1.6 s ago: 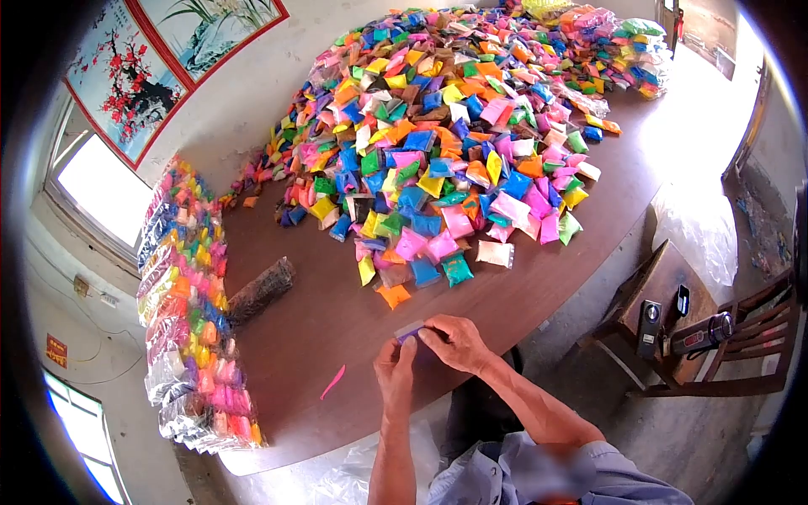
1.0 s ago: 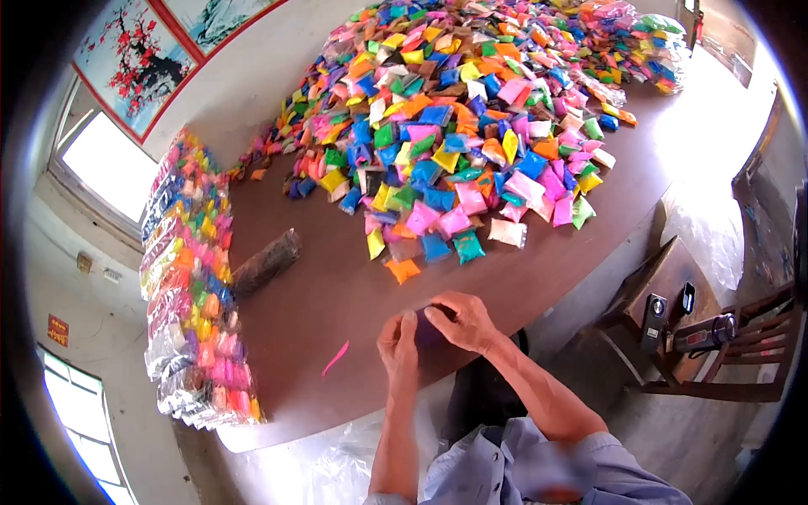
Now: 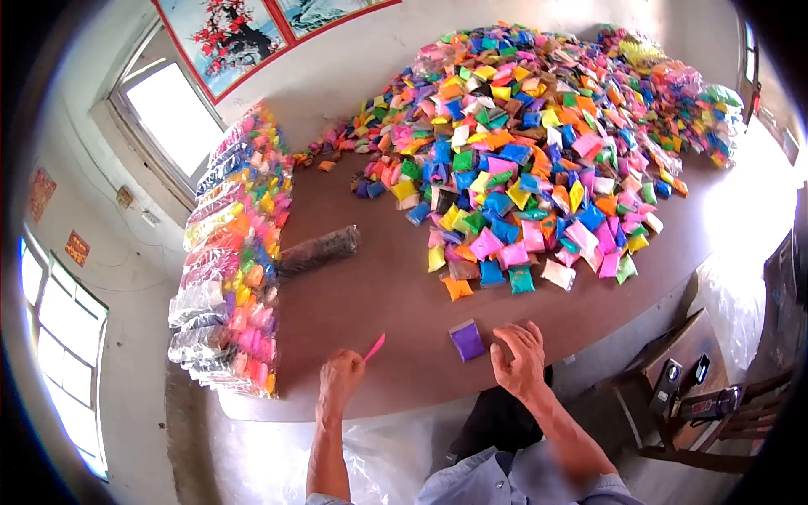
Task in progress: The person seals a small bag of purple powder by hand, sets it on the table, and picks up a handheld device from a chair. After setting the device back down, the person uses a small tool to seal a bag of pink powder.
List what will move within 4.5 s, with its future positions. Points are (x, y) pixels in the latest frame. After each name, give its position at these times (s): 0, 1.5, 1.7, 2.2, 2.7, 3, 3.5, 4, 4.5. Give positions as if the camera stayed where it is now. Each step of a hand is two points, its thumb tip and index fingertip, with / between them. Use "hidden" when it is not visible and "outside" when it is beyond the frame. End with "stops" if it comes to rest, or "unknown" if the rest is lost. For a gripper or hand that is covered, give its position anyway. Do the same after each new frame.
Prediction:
small pink plastic tool: (372, 350) (371, 342) (375, 341) (449, 346) (447, 329) (472, 335) (478, 338) stops
left hand: (357, 362)/(358, 364) (367, 361)/(363, 361) (370, 360)/(368, 356) (432, 355)/(433, 348) (438, 337)/(435, 336) (458, 339)/(454, 336) (457, 339)/(452, 338) (456, 350)/(452, 349) (460, 349)/(457, 348)
right hand: (498, 347)/(499, 332) (611, 315)/(604, 305) (614, 346)/(609, 336) (492, 363)/(489, 352) (486, 360)/(482, 350) stops

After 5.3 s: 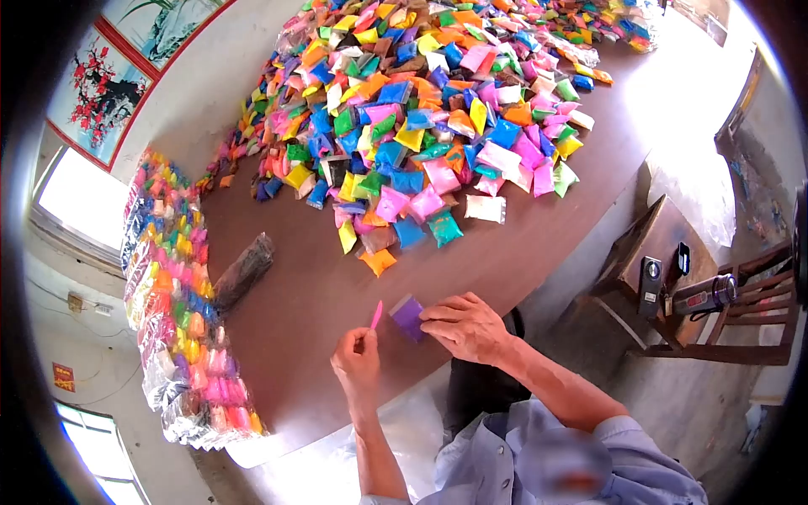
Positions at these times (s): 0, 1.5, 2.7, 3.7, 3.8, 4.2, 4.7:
small pink plastic tool: (375, 318) (387, 320) (370, 318) (399, 323) (409, 325) (402, 316) (405, 308)
left hand: (374, 332)/(371, 334) (382, 333)/(380, 334) (368, 332)/(367, 335) (389, 339)/(387, 340) (398, 339)/(395, 337) (394, 328)/(390, 328) (398, 321)/(395, 320)
right hand: (439, 334)/(428, 328) (440, 334)/(429, 328) (417, 343)/(419, 319) (428, 318)/(427, 311) (426, 321)/(426, 314) (428, 324)/(426, 319) (430, 325)/(428, 322)

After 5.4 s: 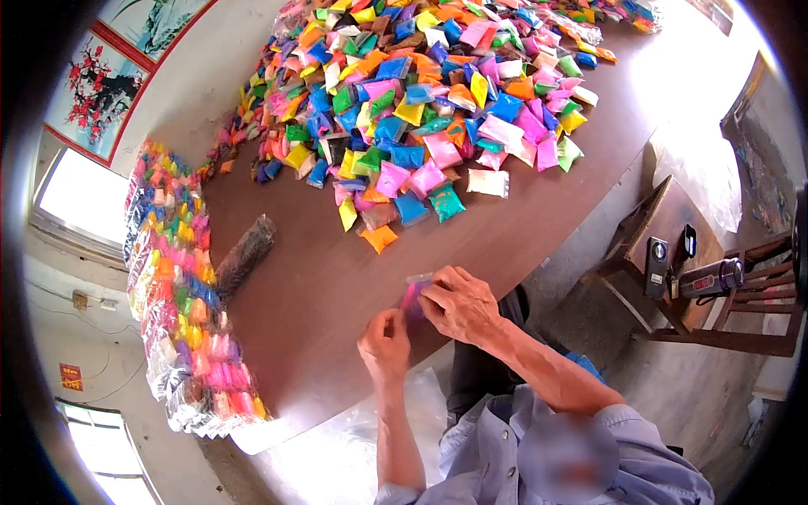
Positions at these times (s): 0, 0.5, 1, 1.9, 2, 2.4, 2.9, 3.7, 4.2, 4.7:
small pink plastic tool: (408, 300) (401, 304) (392, 317) (404, 328) (382, 328) (401, 328) (409, 317) (403, 303) (411, 304) (418, 311)
left hand: (400, 313)/(396, 313) (395, 318)/(392, 319) (390, 332)/(388, 335) (398, 344)/(394, 345) (385, 345)/(381, 347) (396, 345)/(395, 346) (404, 337)/(403, 339) (394, 323)/(393, 326) (402, 326)/(401, 327) (409, 333)/(406, 334)

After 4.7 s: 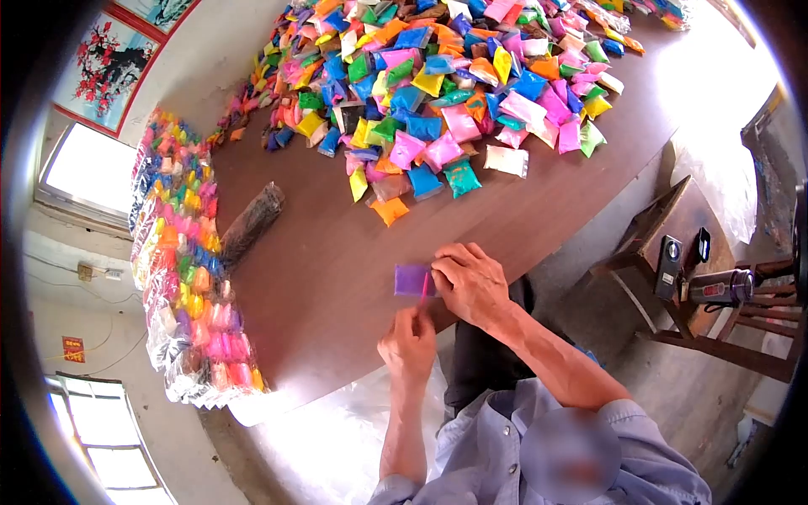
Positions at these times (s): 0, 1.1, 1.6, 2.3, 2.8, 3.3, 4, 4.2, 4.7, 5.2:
small bag of purple powder: (413, 280) (375, 288) (357, 290) (353, 284) stops
small pink plastic tool: (425, 289) (313, 297) stops
small bag of indigo-blue powder: hidden hidden hidden hidden hidden hidden hidden (466, 66) (510, 72) (484, 121)
left hand: (414, 311)/(412, 312) (313, 311)/(315, 314) stops
right hand: (440, 273)/(440, 267) (393, 285)/(376, 283) (359, 306)/(348, 287) (472, 180)/(472, 168) (533, 75)/(536, 67) (504, 57)/(504, 48) (485, 80)/(471, 65) (484, 73)/(477, 60) (516, 79)/(519, 79) (490, 127)/(498, 118)

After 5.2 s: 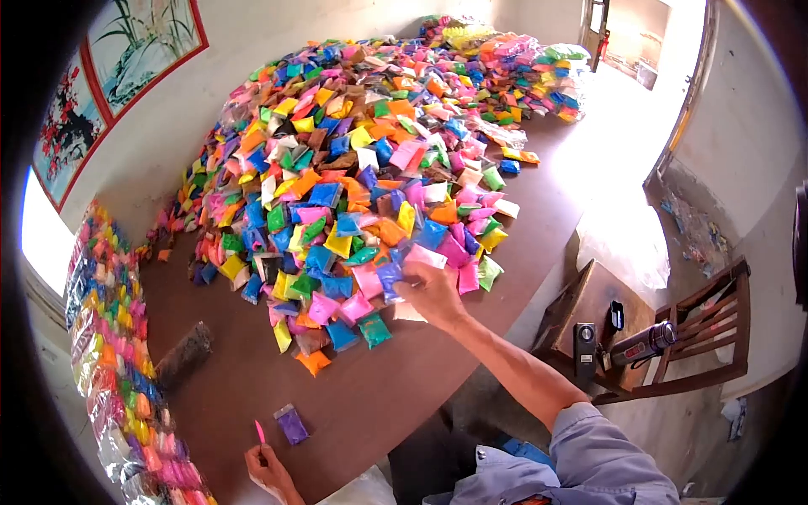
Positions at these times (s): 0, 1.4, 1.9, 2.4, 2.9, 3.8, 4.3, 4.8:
small bag of indigo-blue powder: (390, 279) (384, 220) (386, 227) (377, 204) (429, 136) (442, 132) (442, 132) hidden
right hand: (396, 285)/(403, 273) (388, 238)/(398, 217) (411, 309)/(405, 297) (403, 253)/(392, 218) (451, 153)/(450, 135) (459, 221)/(472, 189) unknown

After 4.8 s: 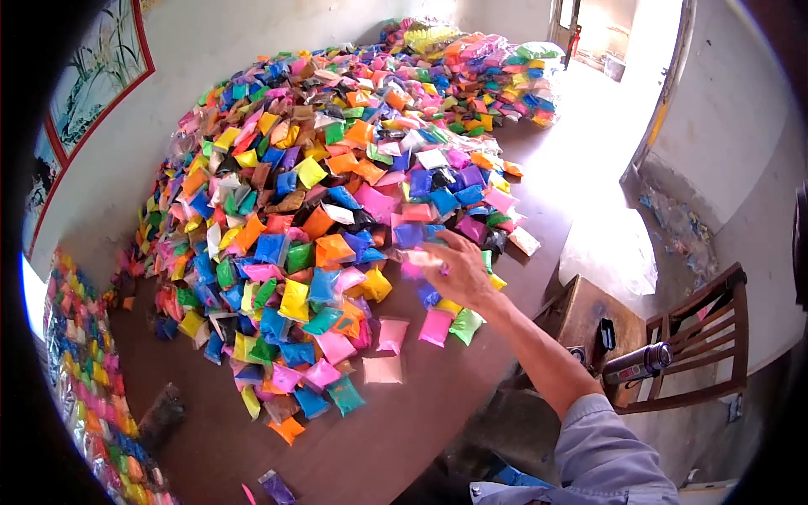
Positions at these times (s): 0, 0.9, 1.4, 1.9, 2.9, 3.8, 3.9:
right hand: (425, 274)/(424, 250) (330, 303)/(322, 272) (355, 234)/(354, 215) (402, 239)/(398, 227) (390, 278)/(383, 271) (380, 258)/(380, 234) (378, 262)/(377, 240)

